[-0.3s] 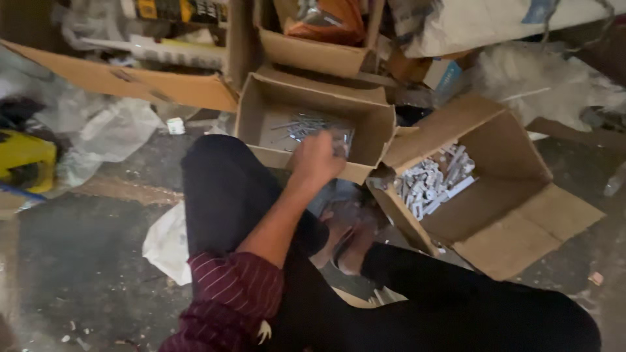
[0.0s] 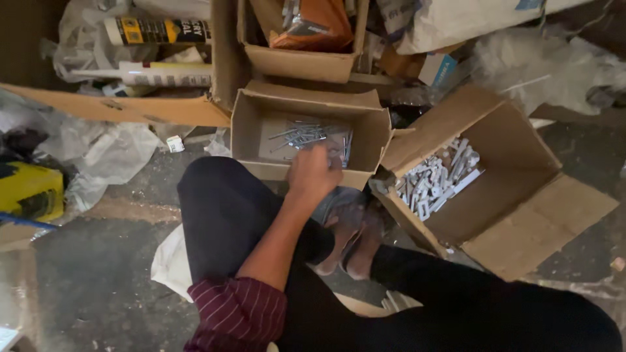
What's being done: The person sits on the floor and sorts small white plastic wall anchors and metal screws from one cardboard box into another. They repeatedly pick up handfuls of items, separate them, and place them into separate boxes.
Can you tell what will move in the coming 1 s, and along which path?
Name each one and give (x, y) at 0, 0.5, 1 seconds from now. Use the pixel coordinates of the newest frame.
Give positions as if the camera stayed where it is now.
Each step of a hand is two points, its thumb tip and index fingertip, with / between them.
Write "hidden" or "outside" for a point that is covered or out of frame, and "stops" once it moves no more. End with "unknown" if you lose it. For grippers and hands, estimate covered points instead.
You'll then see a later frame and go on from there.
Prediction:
right hand: (352, 229)/(346, 229) (373, 240)/(365, 237) (377, 239)/(369, 234)

